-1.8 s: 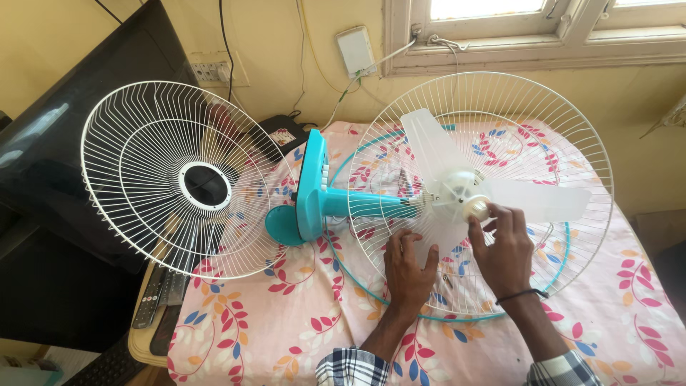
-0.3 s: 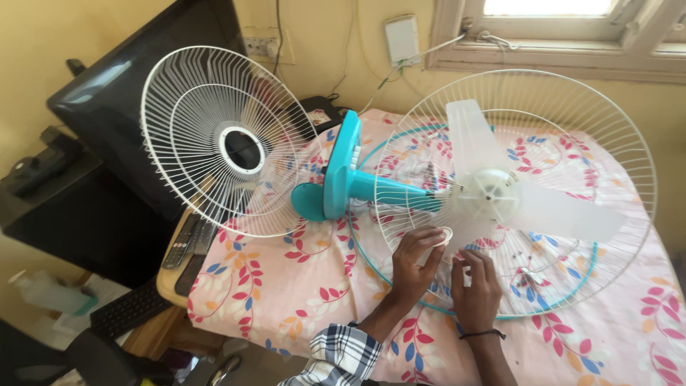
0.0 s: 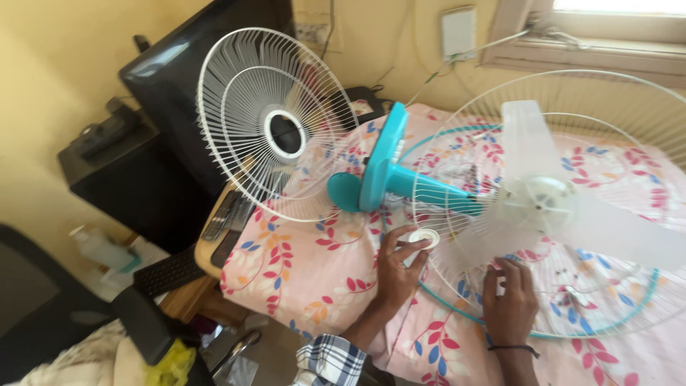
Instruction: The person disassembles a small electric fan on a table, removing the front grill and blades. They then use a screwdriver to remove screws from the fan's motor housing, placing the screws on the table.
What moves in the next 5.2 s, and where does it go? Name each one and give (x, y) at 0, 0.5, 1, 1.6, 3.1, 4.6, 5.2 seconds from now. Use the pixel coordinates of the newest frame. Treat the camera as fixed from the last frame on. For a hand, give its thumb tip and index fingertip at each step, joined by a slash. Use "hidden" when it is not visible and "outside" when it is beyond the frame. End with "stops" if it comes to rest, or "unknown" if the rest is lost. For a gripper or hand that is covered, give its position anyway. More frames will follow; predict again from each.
white round blade cap nut: (423, 239) (359, 235) stops
translucent three-blade fan propeller: (539, 203) (539, 203) (539, 203) (539, 203) (530, 201) (440, 216) (379, 192)
left hand: (425, 253)/(428, 242) (361, 246)/(359, 240) (369, 245)/(362, 237) (380, 247)/(378, 241) (519, 201)/(505, 200) (430, 216)/(428, 211) (368, 200)/(367, 196)
right hand: (493, 268)/(497, 261) (487, 264)/(491, 261) (483, 261)/(489, 258) (482, 266)/(486, 257) (489, 262)/(501, 257) (529, 285)/(533, 281) (467, 290)/(496, 266)

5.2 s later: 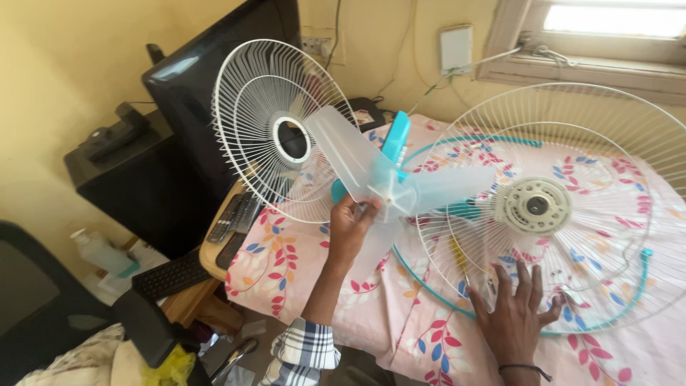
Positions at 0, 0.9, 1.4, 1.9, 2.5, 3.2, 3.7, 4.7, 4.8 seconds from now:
translucent three-blade fan propeller: (389, 196) (326, 176) (340, 175) stops
left hand: (379, 203)/(378, 200) (328, 189)/(322, 184) (343, 191)/(334, 183) (350, 195)/(316, 184) (417, 236)/(405, 213) (443, 233)/(442, 228) (428, 220)/(445, 222) (424, 209)/(439, 215) (426, 210)/(440, 215)
right hand: (471, 292)/(498, 268) (405, 267)/(415, 241) (410, 268)/(418, 244) (411, 266)/(418, 245) (465, 266)/(466, 257) (502, 272)/(504, 266) (495, 280)/(495, 275) (569, 303)/(630, 318) (569, 300)/(605, 303)

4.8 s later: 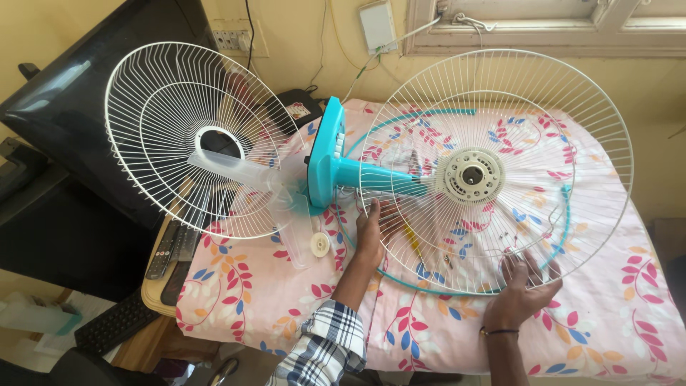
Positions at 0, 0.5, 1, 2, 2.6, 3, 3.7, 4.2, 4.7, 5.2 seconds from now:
teal fan body with rear grill: (402, 183) (401, 180) (400, 174) (401, 175) (405, 179) (402, 175) (412, 166) (415, 152) (411, 158) (412, 159)
left hand: (374, 200)/(389, 201) (377, 202)/(377, 194) (386, 207)/(397, 205) (368, 205)/(362, 190) (388, 180)/(389, 144) (385, 180)/(384, 153) (387, 167)/(391, 150) (403, 174)/(389, 146) (406, 181)/(402, 148) (422, 230)/(408, 216)
right hand: (521, 264)/(552, 260) (521, 250)/(544, 245) (485, 260)/(502, 219) (522, 244)/(524, 229) (534, 251)/(521, 232) (490, 245)/(518, 238) (505, 228)/(534, 209) (536, 163)/(550, 139) (538, 160)/(533, 155) (551, 168)/(522, 165)

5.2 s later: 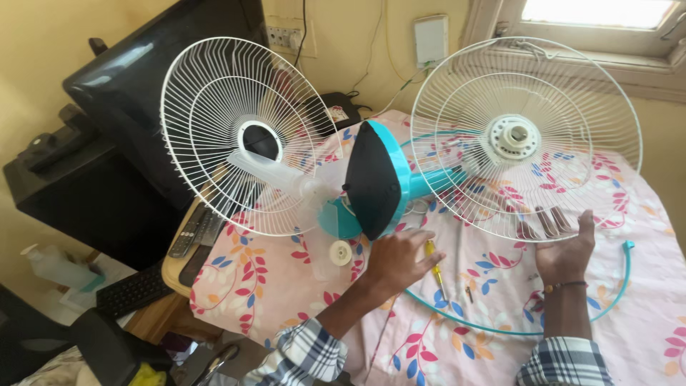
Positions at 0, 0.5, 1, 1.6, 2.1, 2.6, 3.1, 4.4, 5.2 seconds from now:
teal fan body with rear grill: (442, 179) (448, 184) (439, 183) (454, 186) (464, 191) (463, 184) (458, 189) (463, 190) (476, 187)
yellow-handled screwdriver: (436, 268) (436, 268) (436, 268) (436, 268) hidden hidden hidden (547, 228) (551, 228)
left hand: (442, 256)/(430, 240) (359, 180)/(360, 180) (351, 146)/(354, 143) (373, 158)/(376, 163) (383, 192)/(379, 212) (388, 200)/(394, 222) (377, 195)/(388, 214) (400, 216)/(398, 206) (431, 221)/(419, 207)
right hand: (592, 211)/(560, 203) (549, 243)/(565, 240) (467, 249)/(486, 226) (505, 238)/(520, 211) (534, 228)/(586, 229) (480, 242)/(480, 221) (441, 274)/(444, 262) (532, 213)/(532, 216) (524, 221)/(531, 200)

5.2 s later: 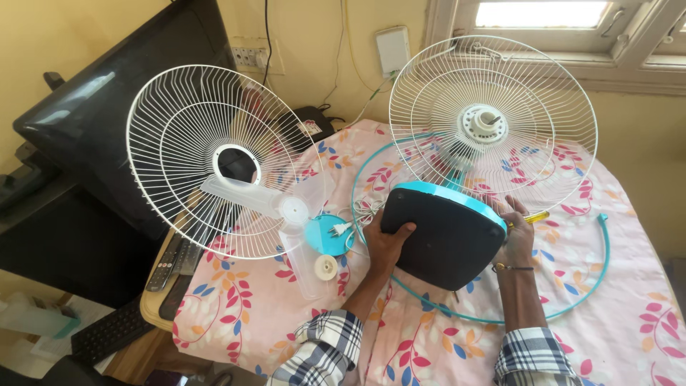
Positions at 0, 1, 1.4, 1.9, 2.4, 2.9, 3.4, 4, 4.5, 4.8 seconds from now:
teal fan body with rear grill: (456, 187) (452, 185) (451, 188) (450, 190) (448, 189) (442, 190) stops
yellow-handled screwdriver: (530, 220) (532, 249) (498, 256) (471, 248) (477, 259) (497, 259) (485, 250) stops
left hand: (416, 224)/(402, 211) (410, 223)/(405, 213) (413, 212)/(378, 172) (469, 232)/(469, 179) (480, 228)/(470, 191) (475, 229)/(455, 189) (471, 222)/(447, 188) stops
right hand: (505, 215)/(509, 195) (553, 240)/(537, 235) (517, 254)/(511, 249) (481, 257)/(481, 251) (497, 266)/(489, 264) (509, 284)/(511, 280) (481, 266)/(490, 251) (474, 265)/(487, 247) (479, 263)/(489, 248) (480, 262)/(488, 249)

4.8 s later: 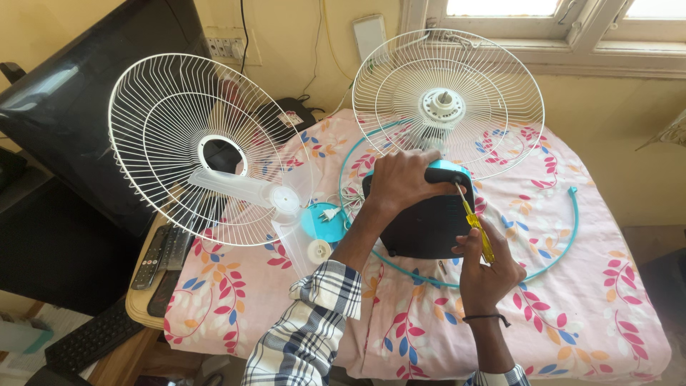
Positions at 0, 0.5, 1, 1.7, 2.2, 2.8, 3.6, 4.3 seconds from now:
left hand: (464, 194)/(436, 164) (465, 195)/(434, 163) (469, 196)/(434, 170) (471, 196)/(438, 169) (471, 195)/(446, 165) (468, 193)/(450, 162) (466, 195)/(445, 162) (468, 195)/(443, 166)

